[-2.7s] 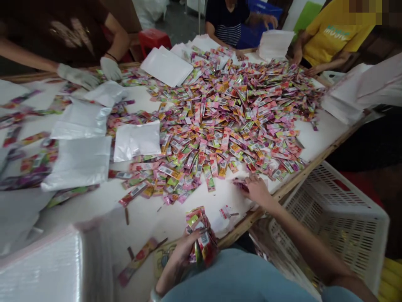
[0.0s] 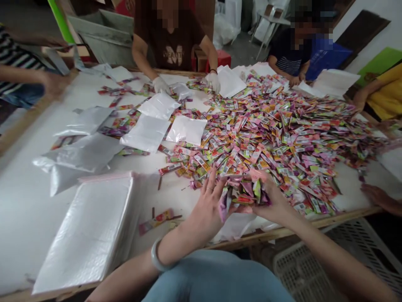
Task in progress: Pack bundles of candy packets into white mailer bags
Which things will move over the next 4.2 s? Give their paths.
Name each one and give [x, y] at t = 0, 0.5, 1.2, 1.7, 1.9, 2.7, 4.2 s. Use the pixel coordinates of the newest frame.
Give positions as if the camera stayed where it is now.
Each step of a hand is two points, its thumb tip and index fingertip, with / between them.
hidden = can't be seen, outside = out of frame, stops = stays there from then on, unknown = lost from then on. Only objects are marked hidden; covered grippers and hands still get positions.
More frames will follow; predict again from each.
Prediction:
bundle of colorful candy packets: [245, 193] [254, 229] [243, 227] [237, 223] [241, 224] hidden hidden
white bubble mailer bag: [235, 225] hidden hidden [238, 232] [243, 228] [250, 248] hidden
left hand: [231, 203]/[237, 190] [241, 241]/[256, 223] [226, 240]/[243, 234] unknown
right hand: [235, 208]/[235, 183] [247, 239]/[234, 206] [259, 236]/[244, 214] [254, 243]/[244, 221] [247, 238]/[240, 218] [249, 183]/[238, 182] [264, 186]/[264, 184]

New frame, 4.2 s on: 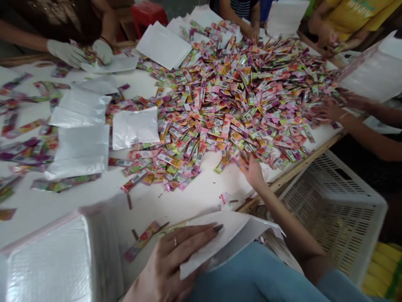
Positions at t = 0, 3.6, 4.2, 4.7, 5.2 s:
white bubble mailer bag: hidden [196, 181] [204, 198] [205, 205] [155, 187]

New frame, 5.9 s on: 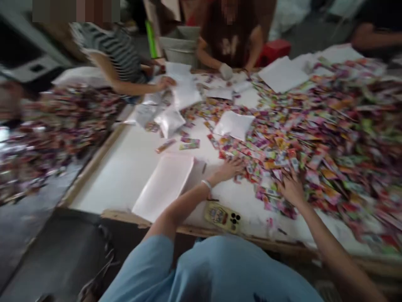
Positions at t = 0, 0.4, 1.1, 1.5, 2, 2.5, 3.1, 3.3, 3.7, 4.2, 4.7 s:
bundle of colorful candy packets: hidden [266, 199] [231, 213] [231, 190] [224, 200] [226, 194] [216, 189] [225, 192] [225, 190] [216, 193] [224, 191]
left hand: [240, 174]/[247, 166] [243, 184]/[247, 176] [242, 207]/[242, 205] [241, 189]/[237, 193] [233, 199]/[233, 195] [234, 198]/[231, 188] [228, 187]/[224, 183] [236, 191]/[232, 190] [236, 191]/[232, 187] [226, 195]/[220, 192] [231, 189]/[228, 186]
right hand: [280, 182]/[277, 174] [271, 205]/[272, 196] [257, 177]/[261, 174] [246, 197]/[242, 198] [244, 182]/[243, 182] [262, 193]/[258, 190] [258, 185]/[250, 178] [259, 185]/[251, 178] [239, 202]/[233, 198] [242, 173]/[242, 173] [234, 197]/[229, 200]

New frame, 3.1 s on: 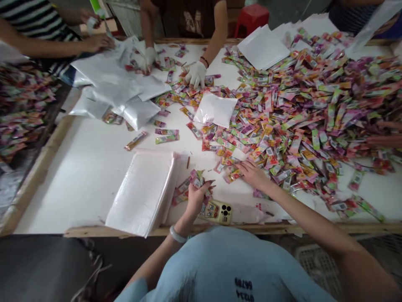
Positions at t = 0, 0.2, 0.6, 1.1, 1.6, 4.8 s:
bundle of colorful candy packets: [200, 185] [210, 188] [211, 185] [201, 190] [210, 186] [205, 184]
left hand: [214, 182]/[208, 177] [223, 185]/[218, 183] [222, 184]/[217, 180] [212, 191]/[205, 187] [216, 184]/[213, 180] [214, 182]/[209, 178]
right hand: [243, 172]/[234, 166] [244, 172]/[236, 167] [227, 195]/[220, 191] [226, 163]/[226, 162] [221, 191]/[216, 194] [238, 149]/[239, 147]

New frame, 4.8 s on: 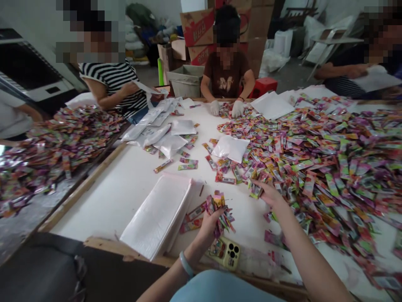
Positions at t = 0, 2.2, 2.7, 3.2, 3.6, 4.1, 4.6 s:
bundle of colorful candy packets: [217, 211] [249, 214] [259, 206] [274, 194] [280, 224] [278, 228] [276, 232]
white bubble mailer bag: [157, 214] [157, 214] [190, 214] [259, 251] [273, 266] [258, 274] [287, 230]
left hand: [226, 209]/[221, 205] [190, 193]/[191, 186] [204, 189]/[199, 186] [256, 234]/[261, 228] [271, 253]/[267, 250] [264, 285]/[275, 291] [243, 221]/[247, 229]
right hand: [251, 181]/[252, 180] [248, 228]/[245, 219] unknown

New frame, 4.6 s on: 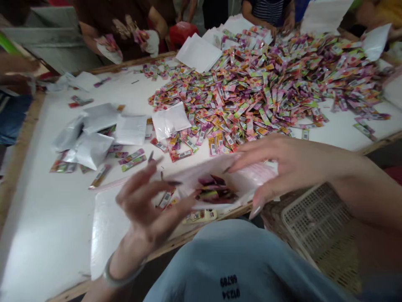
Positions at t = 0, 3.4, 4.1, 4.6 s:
white bubble mailer bag: [223, 182] [195, 166] [218, 164] [201, 167]
left hand: [189, 196]/[190, 203] [184, 181]/[177, 154] [206, 178]/[200, 185] [185, 163]/[185, 169]
right hand: [244, 178]/[232, 165] [196, 186]/[199, 182] [183, 171]/[191, 174] [276, 216]/[269, 198]

